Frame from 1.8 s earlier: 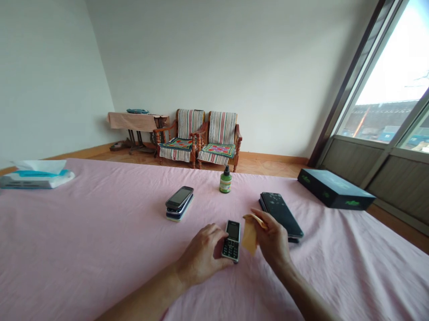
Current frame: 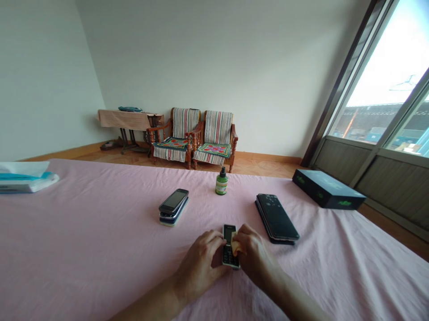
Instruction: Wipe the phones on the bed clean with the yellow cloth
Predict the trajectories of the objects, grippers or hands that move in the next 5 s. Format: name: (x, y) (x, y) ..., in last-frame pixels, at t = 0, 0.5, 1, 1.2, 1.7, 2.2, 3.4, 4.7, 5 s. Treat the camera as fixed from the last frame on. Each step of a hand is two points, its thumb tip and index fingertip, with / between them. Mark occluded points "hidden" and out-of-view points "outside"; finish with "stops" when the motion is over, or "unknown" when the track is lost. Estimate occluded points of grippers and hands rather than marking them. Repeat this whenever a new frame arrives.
yellow cloth: (235, 244) (237, 249) (231, 243) (228, 235) (228, 237) (228, 234) (234, 251) (238, 249) (234, 252)
left hand: (232, 268)/(235, 247) (231, 269)/(234, 248) (231, 269)/(232, 246) (232, 269)/(233, 245) (228, 271)/(230, 248) (229, 268)/(225, 247) (232, 273)/(227, 219) (236, 275)/(233, 228) (233, 272)/(233, 229)
right hand: (243, 247)/(232, 250) (242, 247)/(232, 253) (235, 238)/(226, 246) (232, 233)/(223, 240) (232, 238)/(221, 240) (231, 232)/(221, 233) (242, 256)/(228, 255) (245, 254)/(234, 255) (238, 254)/(227, 255)

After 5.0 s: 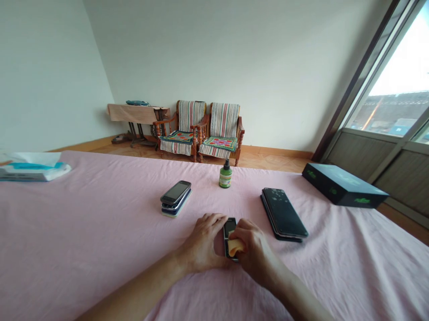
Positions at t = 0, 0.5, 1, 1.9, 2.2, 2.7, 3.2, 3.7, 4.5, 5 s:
yellow cloth: (235, 246) (230, 248) (228, 237) (238, 217) (232, 217) (230, 215) (242, 239) (238, 225) (247, 228) (227, 245)
black and silver keypad phone: (231, 237) (229, 235) (229, 242) (231, 237) (230, 237) (231, 238) (231, 236) (231, 236) (227, 236) (223, 233)
left hand: (233, 266)/(235, 223) (232, 264)/(233, 220) (232, 265)/(225, 205) (233, 273)/(230, 231) (235, 273)/(234, 239) (236, 272)/(235, 238) (236, 268)/(232, 236) (235, 266)/(229, 213) (232, 267)/(225, 206) (228, 265)/(221, 202)
right hand: (240, 248)/(228, 249) (237, 250)/(224, 253) (233, 237)/(220, 240) (240, 219)/(231, 219) (237, 218)/(227, 220) (235, 216)/(226, 220) (250, 242)/(243, 248) (241, 225)/(232, 229) (246, 229)/(235, 230) (229, 240)/(220, 244)

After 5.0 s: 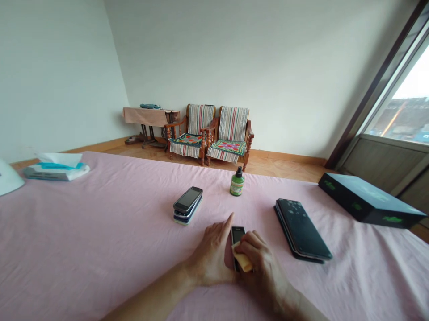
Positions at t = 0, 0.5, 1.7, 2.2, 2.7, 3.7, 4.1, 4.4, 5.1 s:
yellow cloth: (243, 259) (241, 249) (246, 260) (248, 266) (244, 260) (253, 260) (255, 253) (259, 263) (259, 259)
right hand: (244, 254)/(235, 258) (246, 254)/(232, 247) (254, 260)/(238, 262) (250, 258)/(240, 267) (250, 260)/(241, 264) (256, 259)/(249, 265) (257, 255)/(246, 253) (259, 262)/(246, 266) (259, 258)/(246, 262)

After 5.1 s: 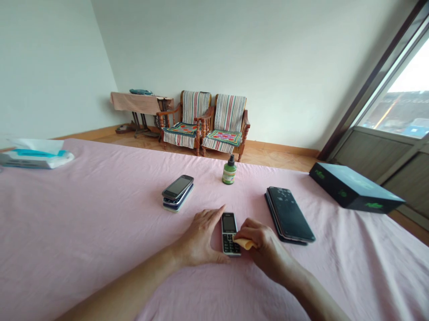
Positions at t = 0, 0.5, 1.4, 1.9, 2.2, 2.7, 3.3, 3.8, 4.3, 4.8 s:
yellow cloth: (245, 243) (237, 252) (239, 243) (241, 247) (240, 247) (238, 247) (237, 244) (239, 245) (237, 248) (245, 247)
right hand: (245, 242)/(232, 246) (240, 247)/(227, 254) (245, 244)/(230, 246) (246, 246)/(231, 250) (246, 249)/(232, 252) (242, 246)/(227, 248) (244, 245)/(231, 247) (244, 246)/(230, 248) (241, 247)/(228, 250) (250, 248)/(238, 253)

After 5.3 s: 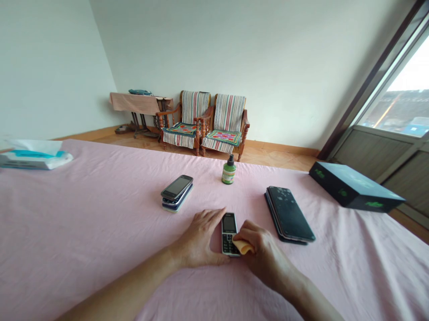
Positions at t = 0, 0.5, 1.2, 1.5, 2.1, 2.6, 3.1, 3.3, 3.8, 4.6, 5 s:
yellow cloth: (243, 246) (246, 242) (239, 255) (235, 254) (241, 248) (241, 252) (240, 252) (242, 256) (239, 251) (235, 249) (232, 254)
right hand: (249, 249)/(237, 254) (249, 245)/(239, 247) (244, 253)/(234, 259) (239, 252)/(230, 259) (246, 251)/(235, 256) (247, 251)/(233, 256) (246, 252)/(233, 258) (246, 254)/(235, 263) (244, 252)/(230, 258) (241, 251)/(226, 257) (238, 252)/(223, 261)

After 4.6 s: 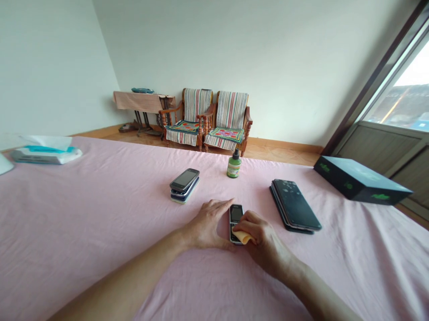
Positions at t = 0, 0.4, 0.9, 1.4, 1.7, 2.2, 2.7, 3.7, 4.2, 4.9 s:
yellow cloth: (243, 236) (240, 240) (240, 244) (247, 253) (246, 255) (261, 245) (257, 232) (252, 240) (257, 242) (244, 242)
right hand: (248, 238)/(234, 243) (245, 239)/(232, 246) (244, 241)/(231, 248) (249, 245)/(236, 257) (246, 246)/(237, 258) (260, 240)/(251, 250) (254, 229)/(246, 232) (256, 237)/(247, 249) (256, 239)/(247, 249) (249, 238)/(238, 243)

